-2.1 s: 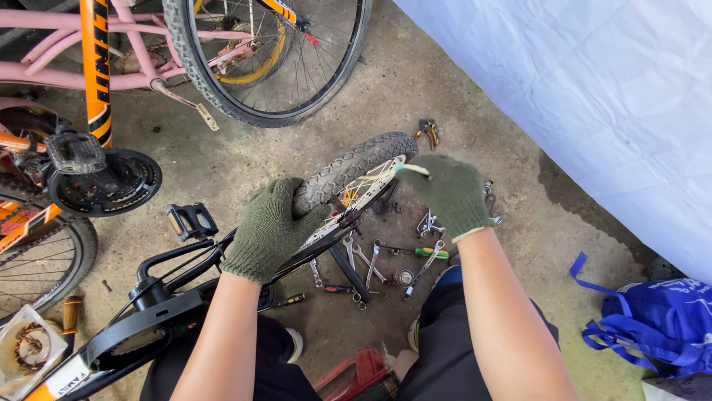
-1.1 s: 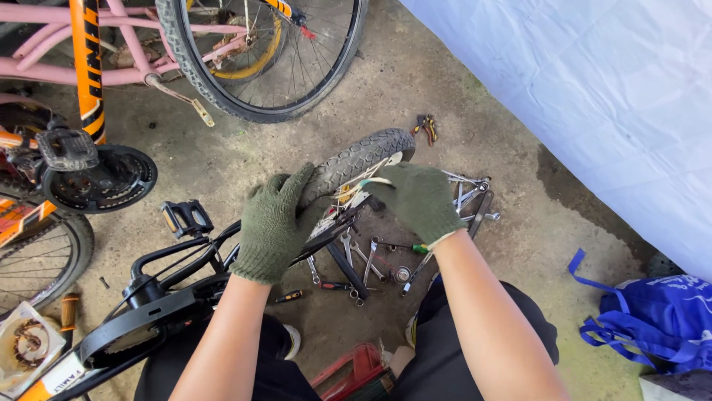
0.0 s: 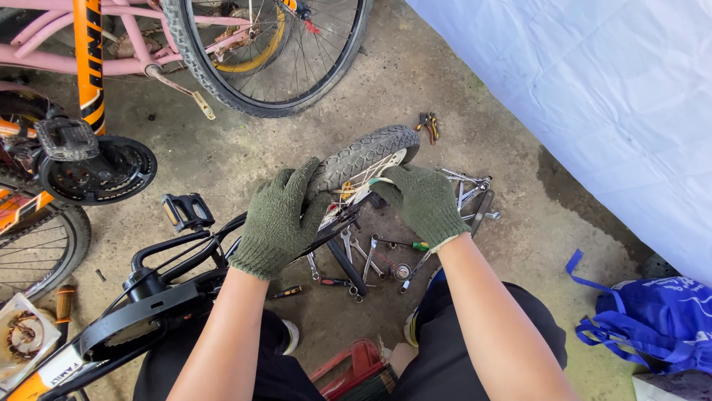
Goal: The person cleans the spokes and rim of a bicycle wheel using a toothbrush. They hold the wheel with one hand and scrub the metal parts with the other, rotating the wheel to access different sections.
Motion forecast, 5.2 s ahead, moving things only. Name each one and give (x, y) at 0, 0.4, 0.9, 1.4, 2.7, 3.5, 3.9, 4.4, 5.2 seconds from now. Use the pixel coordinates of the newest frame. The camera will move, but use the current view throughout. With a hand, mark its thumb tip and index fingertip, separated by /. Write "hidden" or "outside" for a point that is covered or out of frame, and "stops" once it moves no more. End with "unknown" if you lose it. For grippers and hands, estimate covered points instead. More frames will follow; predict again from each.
white and green toothbrush: (379, 179) (398, 171) (404, 173) (397, 178) (361, 182) (362, 185) (349, 193) (336, 202) (354, 207)
small bicycle wheel with white rim: (348, 186) (347, 189) (344, 191) (342, 192) (346, 188) (346, 188) (342, 189) (333, 192) (334, 192)
left hand: (325, 199)/(317, 162) (326, 199)/(317, 163) (330, 198)/(317, 162) (331, 200)/(315, 161) (330, 199)/(316, 166) (328, 197)/(318, 163) (316, 192)/(314, 162) (285, 215)/(283, 191) (311, 211)/(297, 173)
right hand: (381, 183)/(388, 177) (398, 178)/(405, 172) (406, 176)/(415, 178) (386, 189)/(379, 198) (370, 184)/(359, 184) (362, 199)/(344, 193) (361, 208)/(335, 202) (359, 202)/(333, 198) (348, 220)/(349, 232)

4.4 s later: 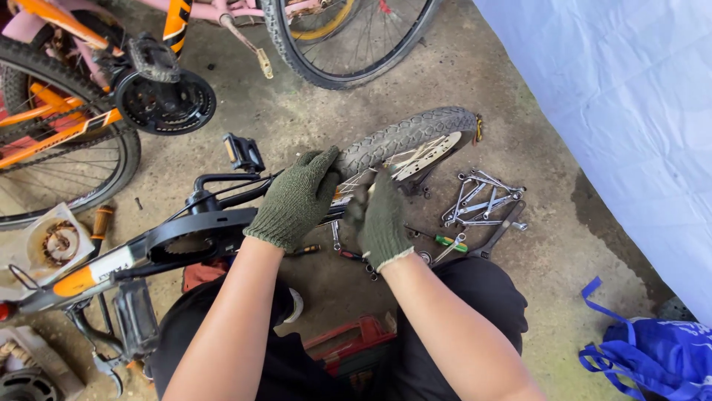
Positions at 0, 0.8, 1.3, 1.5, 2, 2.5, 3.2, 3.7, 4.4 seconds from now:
white and green toothbrush: (376, 178) (390, 187) (389, 186) (392, 193) (388, 190) (387, 192) (384, 187) (396, 195) (398, 190)
left hand: (335, 175)/(336, 152) (358, 177)/(354, 137) (370, 178)/(370, 133) (376, 174)/(372, 128) (374, 164)/(373, 132) (371, 164)/(370, 133) (372, 164)/(369, 136) (376, 164)/(364, 142) (364, 149)/(365, 154)
right hand: (398, 183)/(374, 173) (381, 199)/(380, 211) (383, 201)/(368, 216) (381, 206)/(376, 212) (377, 195)/(380, 218) (378, 216)/(376, 210) (375, 211)/(374, 212) (397, 225)/(400, 219) (389, 209)/(382, 214)

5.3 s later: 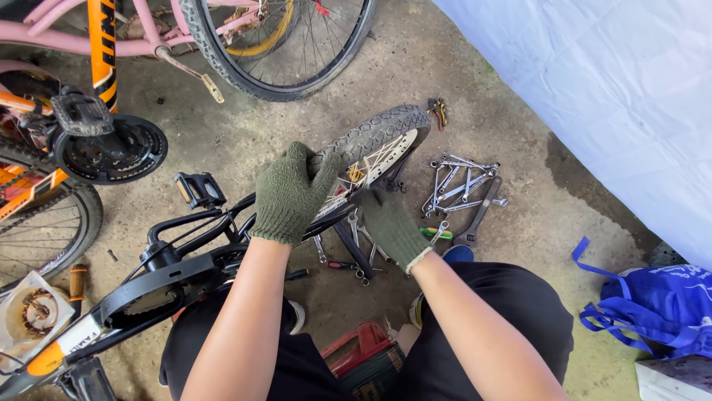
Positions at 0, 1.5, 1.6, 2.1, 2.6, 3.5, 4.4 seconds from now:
white and green toothbrush: (365, 183) (368, 193) (367, 194) (364, 194) (366, 194) (370, 197) (365, 189)
right hand: (364, 212)/(359, 198) (367, 210)/(381, 222) (366, 211)/(381, 224) (362, 219)/(374, 227) (376, 222)/(386, 225) (381, 189)/(382, 189) (366, 187)/(377, 185)

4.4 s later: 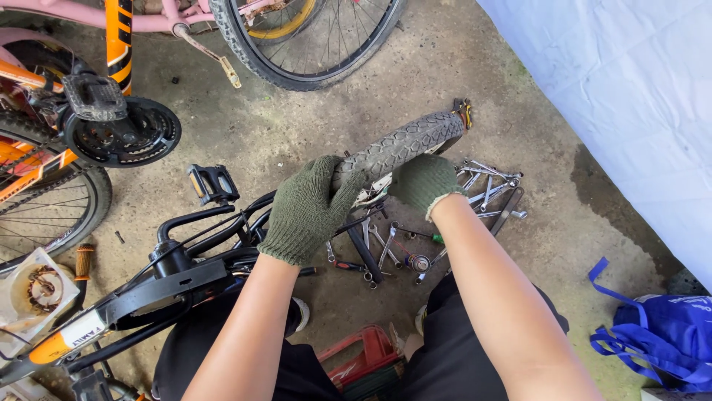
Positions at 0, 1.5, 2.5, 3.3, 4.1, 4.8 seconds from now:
white and green toothbrush: (380, 195) (384, 197) (398, 187) (408, 178) (393, 186) (401, 210)
small bicycle wheel with white rim: (375, 168) (377, 172) (377, 175) (378, 177) (379, 184) (373, 192)
left hand: (355, 180)/(342, 166) (352, 175)/(343, 167) (350, 178)/(341, 169) (353, 176)/(344, 168) (356, 174)/(342, 167) (364, 185)/(347, 150)
right hand: (381, 194)/(393, 191) (383, 203)/(395, 196) (412, 187)/(413, 181) (412, 185)/(413, 179) (402, 191)/(403, 181) (397, 226)/(393, 211)

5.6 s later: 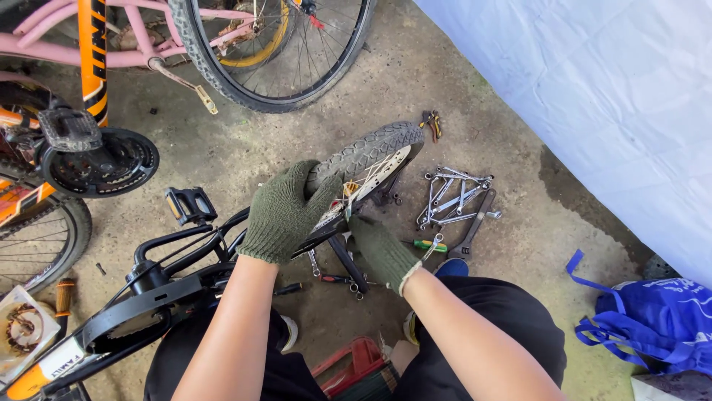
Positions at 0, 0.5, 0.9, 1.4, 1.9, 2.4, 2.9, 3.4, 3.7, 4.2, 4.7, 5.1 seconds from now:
right hand: (351, 220)/(343, 222) (353, 217)/(343, 220) (356, 223)/(347, 236) (350, 228)/(338, 237) (353, 230)/(343, 235) (351, 230)/(361, 242) (350, 231)/(361, 237) (352, 242)/(360, 236) (351, 234)/(357, 219) (352, 232)/(358, 221) (358, 245)/(366, 238) (350, 235)/(365, 234)

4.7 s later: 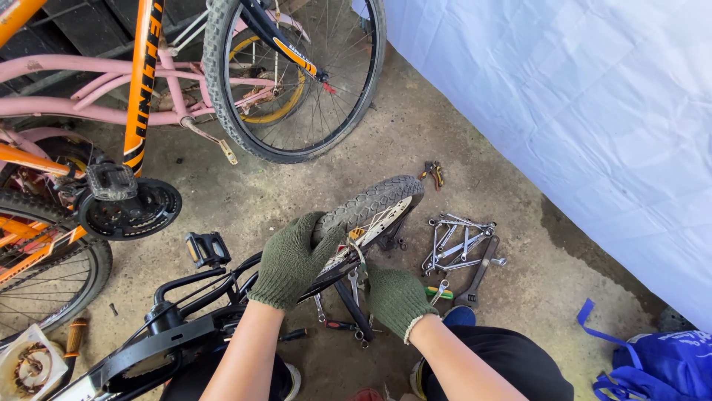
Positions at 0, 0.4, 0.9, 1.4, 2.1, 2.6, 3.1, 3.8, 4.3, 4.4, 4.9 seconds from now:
right hand: (366, 282)/(374, 276) (358, 272)/(373, 271) (368, 280)/(368, 260) (372, 282)/(371, 251) (369, 276)/(375, 270) (369, 276)/(377, 270) (373, 276)/(379, 270) (375, 280)/(378, 261) (380, 282)/(383, 265) (377, 279)/(380, 265) (382, 288)/(388, 262)

